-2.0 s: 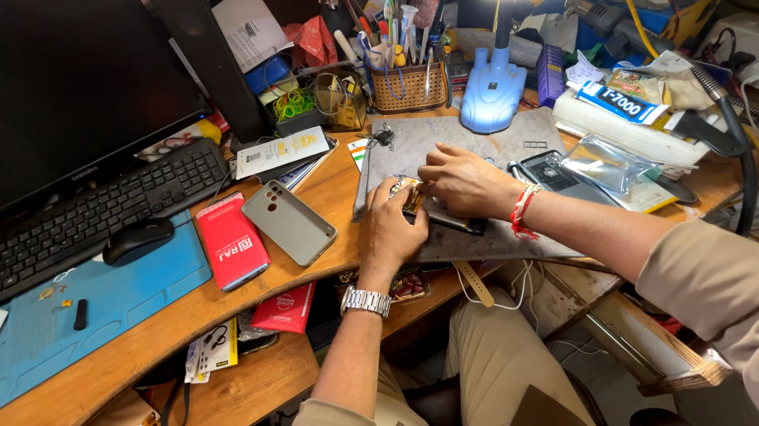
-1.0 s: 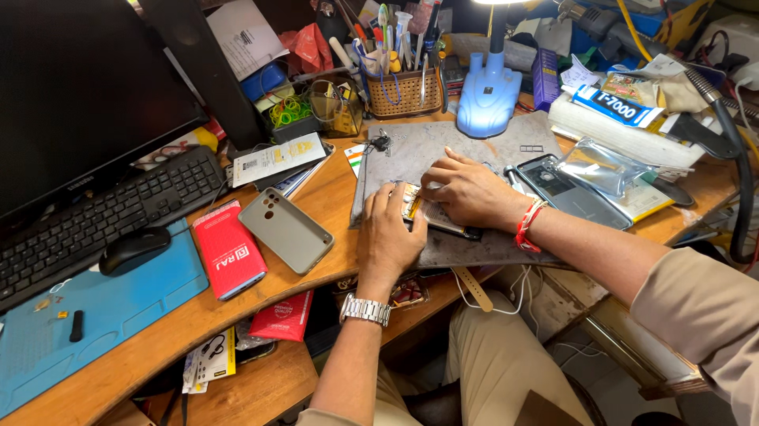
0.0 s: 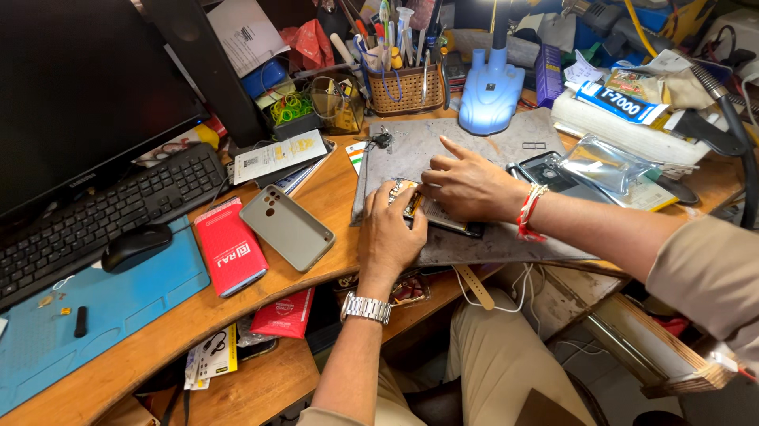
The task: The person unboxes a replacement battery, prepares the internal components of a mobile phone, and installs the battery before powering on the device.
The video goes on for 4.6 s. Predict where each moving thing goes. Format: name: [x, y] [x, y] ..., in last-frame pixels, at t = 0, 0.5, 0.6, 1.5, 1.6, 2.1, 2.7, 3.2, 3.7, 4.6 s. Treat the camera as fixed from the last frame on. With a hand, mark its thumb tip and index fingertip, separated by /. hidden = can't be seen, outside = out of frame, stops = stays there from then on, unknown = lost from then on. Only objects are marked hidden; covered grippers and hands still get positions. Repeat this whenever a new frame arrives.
black realme smartphone: [436, 213] [439, 213] [439, 214] [435, 210] [435, 210] [431, 209] [432, 210] [432, 210] [433, 202] [441, 194]
left hand: [419, 210]/[410, 187] [421, 212]/[414, 188] [421, 212]/[414, 189] [407, 204]/[393, 168] [398, 200]/[389, 169] [378, 194]/[383, 173] [388, 204]/[388, 192] [397, 206]/[394, 209] [380, 206]/[387, 186] [413, 177]/[415, 183]
right hand: [443, 203]/[425, 190] [449, 203]/[426, 191] [447, 202]/[425, 192] [439, 202]/[420, 182] [438, 203]/[419, 186] [433, 211]/[421, 199] [432, 210]/[418, 190] [432, 216]/[423, 202] [431, 229]/[425, 176] [450, 195]/[430, 193]

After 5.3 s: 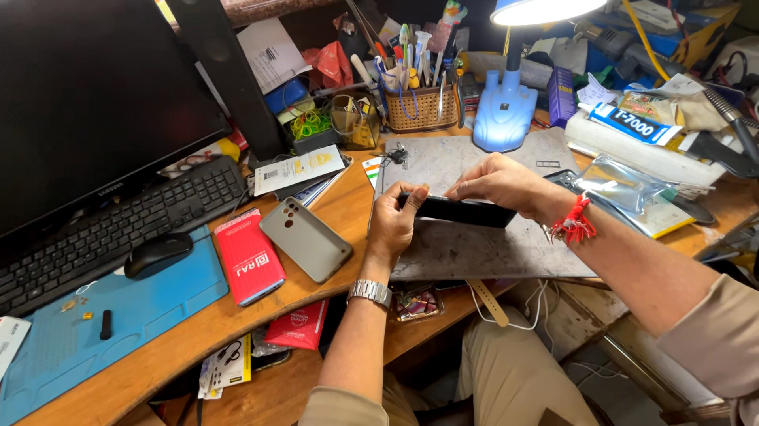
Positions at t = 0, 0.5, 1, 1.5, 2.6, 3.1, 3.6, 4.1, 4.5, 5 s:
black realme smartphone: [458, 211] [460, 212] [458, 211] [458, 213] [458, 213] [458, 213] [459, 212] [455, 195] [452, 205] [447, 196]
left hand: [426, 189]/[427, 200] [426, 190]/[428, 200] [425, 189]/[427, 202] [426, 190]/[428, 202] [425, 190]/[427, 204] [426, 191]/[426, 203] [424, 188]/[427, 197] [387, 178]/[406, 169] [400, 184]/[416, 172] [397, 175]/[417, 168]
right hand: [454, 193]/[451, 198] [454, 195]/[452, 201] [451, 196]/[454, 201] [451, 197]/[454, 202] [449, 197]/[455, 202] [451, 196]/[453, 201] [458, 194]/[447, 186] [464, 194]/[456, 190] [459, 200]/[452, 201] [463, 171]/[451, 186]

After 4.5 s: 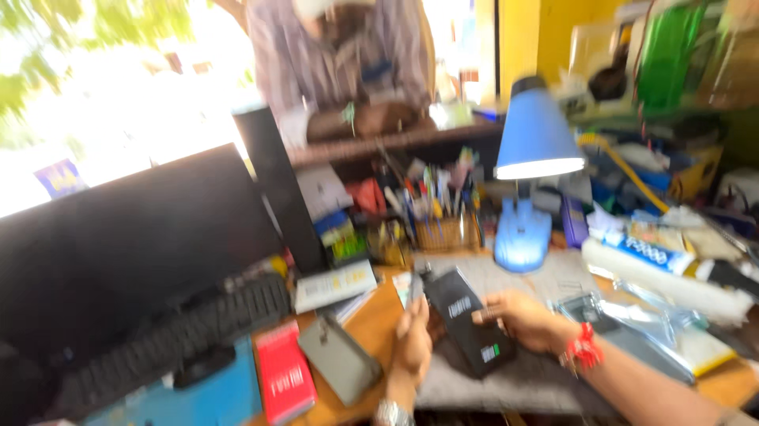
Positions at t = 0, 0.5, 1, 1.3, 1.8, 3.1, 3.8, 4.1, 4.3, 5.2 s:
black realme smartphone: [470, 322] [464, 313] [463, 313] [460, 314] [458, 317] stops
left hand: [420, 302]/[434, 290] [417, 293]/[435, 286] [397, 289]/[431, 281] [385, 292]/[433, 283] [384, 297]/[432, 288] stops
right hand: [475, 317]/[470, 317] [477, 289]/[468, 303] [481, 273]/[470, 299] [486, 271]/[475, 302] [490, 272]/[467, 310] stops

